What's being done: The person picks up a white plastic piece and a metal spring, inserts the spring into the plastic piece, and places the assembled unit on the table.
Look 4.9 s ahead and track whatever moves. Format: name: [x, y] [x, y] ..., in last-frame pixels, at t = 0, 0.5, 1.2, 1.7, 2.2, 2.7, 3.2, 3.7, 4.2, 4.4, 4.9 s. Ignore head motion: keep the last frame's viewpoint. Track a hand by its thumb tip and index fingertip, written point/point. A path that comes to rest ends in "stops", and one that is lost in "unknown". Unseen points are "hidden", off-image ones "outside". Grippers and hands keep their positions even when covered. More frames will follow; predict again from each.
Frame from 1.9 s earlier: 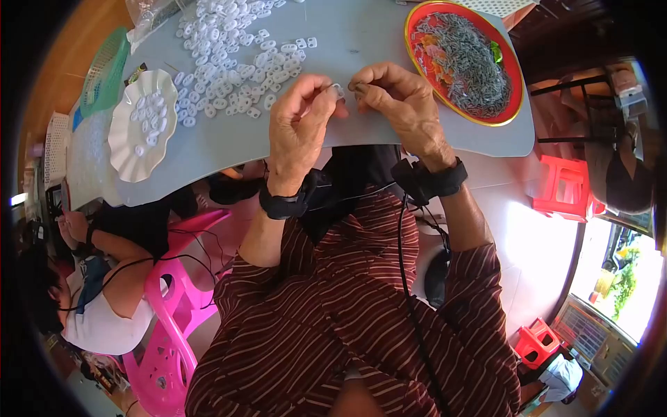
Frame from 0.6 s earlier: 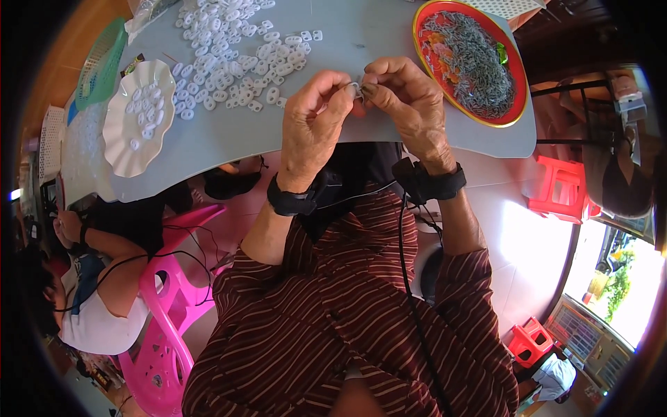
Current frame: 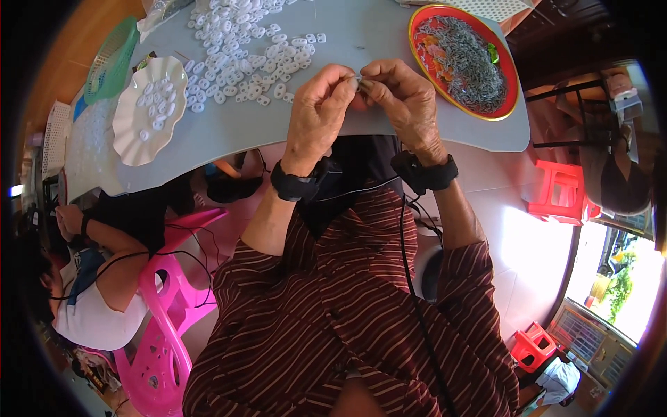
white oval plastic cap: hidden hidden hidden hidden hidden [337, 76] [347, 78] [357, 78] [356, 74] [353, 73] [350, 79]
left hand: [353, 78]/[352, 84] [357, 93]/[357, 99] [353, 88]/[353, 92] [327, 90]/[323, 83] [283, 83]/[280, 78] [329, 76]/[337, 67] [342, 77]/[342, 78] [353, 78]/[349, 78] [352, 73]/[350, 81] [348, 73]/[347, 80] [346, 81]/[343, 91]
right hand: [366, 84]/[366, 76] [363, 83]/[365, 88] [364, 82]/[363, 87] [367, 76]/[366, 79] [360, 89]/[358, 91] [362, 89]/[355, 83] [358, 92]/[355, 70] stops

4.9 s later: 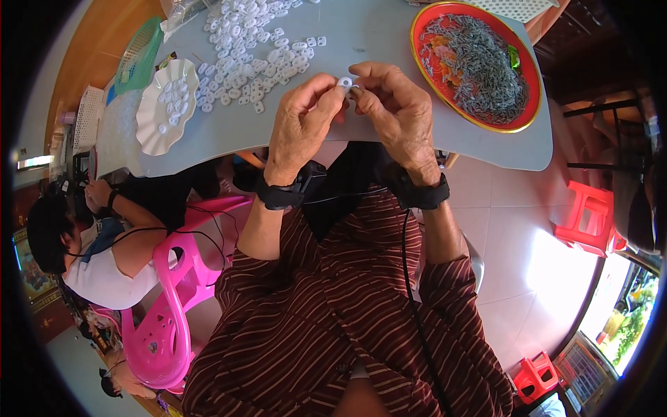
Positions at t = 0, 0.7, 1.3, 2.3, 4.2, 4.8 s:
left hand: [338, 86]/[339, 95] [333, 90]/[335, 93] [332, 90]/[332, 96] [331, 86]/[330, 95] [346, 102]/[347, 105] [348, 105]/[349, 108]
right hand: [358, 94]/[355, 74] [353, 100]/[346, 83] [340, 114]/[341, 85] [337, 112]/[341, 83] [429, 32]/[421, 21] [373, 31]/[372, 30]

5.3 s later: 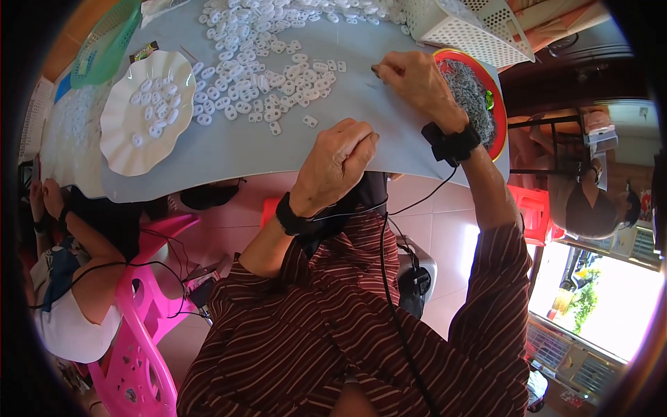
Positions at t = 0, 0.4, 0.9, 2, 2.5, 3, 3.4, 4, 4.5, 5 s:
white plastic base piece: hidden hidden hidden [356, 115] [358, 119] [366, 122] stops
left hand: [371, 139]/[367, 142] [375, 143]/[367, 147] [371, 139]/[366, 142] [351, 114]/[356, 114] [354, 116]/[357, 122] [363, 118]/[365, 121] [366, 120]/[365, 125] [365, 119]/[364, 121] [364, 124]/[361, 126] [367, 122]/[365, 123]
right hand: [383, 72]/[382, 71] [348, 65]/[346, 55] [355, 80]/[357, 73] [387, 101]/[383, 95] [375, 107]/[376, 102] [385, 118]/[379, 113] [382, 117]/[378, 103] [378, 119]/[377, 107] [376, 120]/[373, 117] [374, 118]/[374, 118]

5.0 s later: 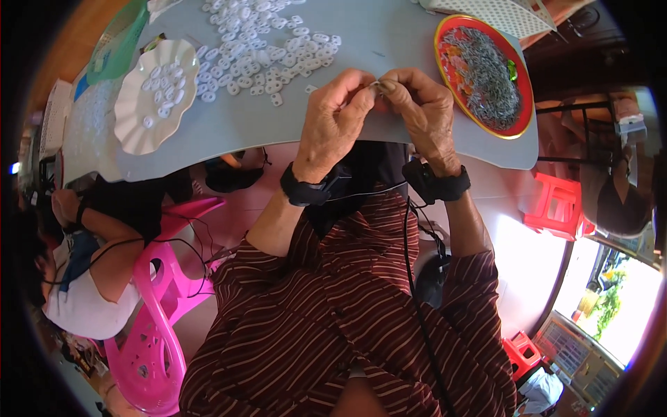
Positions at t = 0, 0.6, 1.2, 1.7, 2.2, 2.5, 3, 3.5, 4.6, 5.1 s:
white plastic base piece: [376, 87] [386, 87] [384, 89] [379, 89] [378, 89] [399, 78] [393, 76] [395, 78] hidden [407, 77]
white oval plastic cap: hidden hidden hidden hidden [370, 76] [373, 77] [376, 75] [379, 73] [406, 81] [403, 84]
left hand: [374, 89]/[373, 90] [273, 92]/[268, 84] [303, 83]/[298, 81] [326, 81]/[319, 72] [332, 79]/[333, 70] [367, 85]/[365, 76] [368, 87]/[365, 79] [368, 75]/[371, 72] [400, 87]/[400, 80] [391, 82]/[388, 89]
right hand: [383, 86]/[383, 86] [388, 88]/[389, 87] [385, 90]/[388, 89] [382, 92]/[386, 89] [382, 92]/[385, 90] [403, 78]/[401, 78] [401, 78]/[400, 77] [401, 78]/[398, 76] [410, 71]/[410, 71] [416, 74]/[410, 73]

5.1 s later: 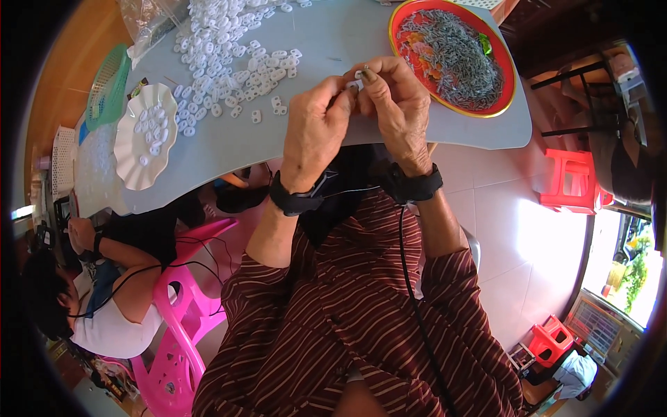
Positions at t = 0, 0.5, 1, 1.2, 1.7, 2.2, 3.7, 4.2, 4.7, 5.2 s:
white plastic base piece: [360, 76] [362, 79] [350, 83] [342, 87] [339, 91] [341, 92] [335, 95] [333, 102] [349, 99] hidden
white oval plastic cap: [353, 85] [354, 99] [333, 71] [335, 71] [335, 75] [341, 80] [338, 89] [335, 98] [347, 95] hidden
left hand: [347, 86]/[348, 93] [347, 87]/[349, 93] [327, 74]/[337, 78] [327, 74]/[337, 79] [325, 72]/[332, 85] [330, 79]/[330, 93] [320, 86]/[317, 98] [319, 92]/[314, 102] [336, 95]/[331, 107] [354, 106]/[348, 116]
right hand: [367, 71]/[364, 72] [369, 73]/[365, 77] [356, 84]/[350, 76] [350, 86]/[348, 77] [350, 91]/[350, 75] [350, 91]/[348, 72] [330, 105]/[341, 87] [327, 109]/[339, 95] [353, 101]/[354, 92] outside

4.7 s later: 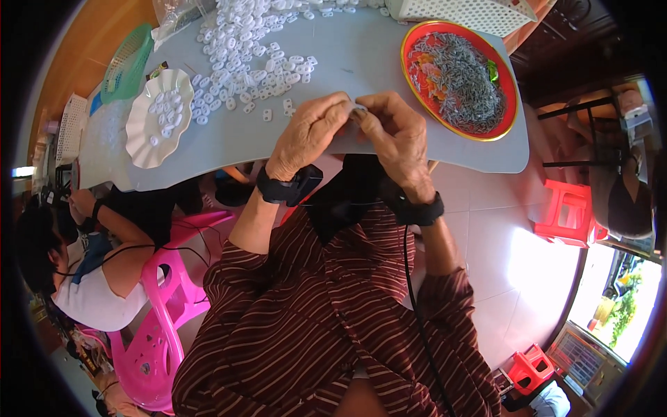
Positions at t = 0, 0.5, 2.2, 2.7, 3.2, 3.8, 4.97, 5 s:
left hand: [347, 105]/[340, 115] [362, 117]/[356, 126] [346, 95]/[352, 106] [345, 97]/[345, 104] [349, 106]/[347, 96] [342, 96]/[342, 101] [341, 118]/[339, 112] [342, 119]/[340, 112]
right hand: [362, 112]/[364, 103] outside [360, 94]/[355, 89] [354, 98]/[354, 95] [362, 97]/[358, 96] [361, 95]/[364, 94] [324, 69]/[318, 65] [326, 66]/[320, 61]

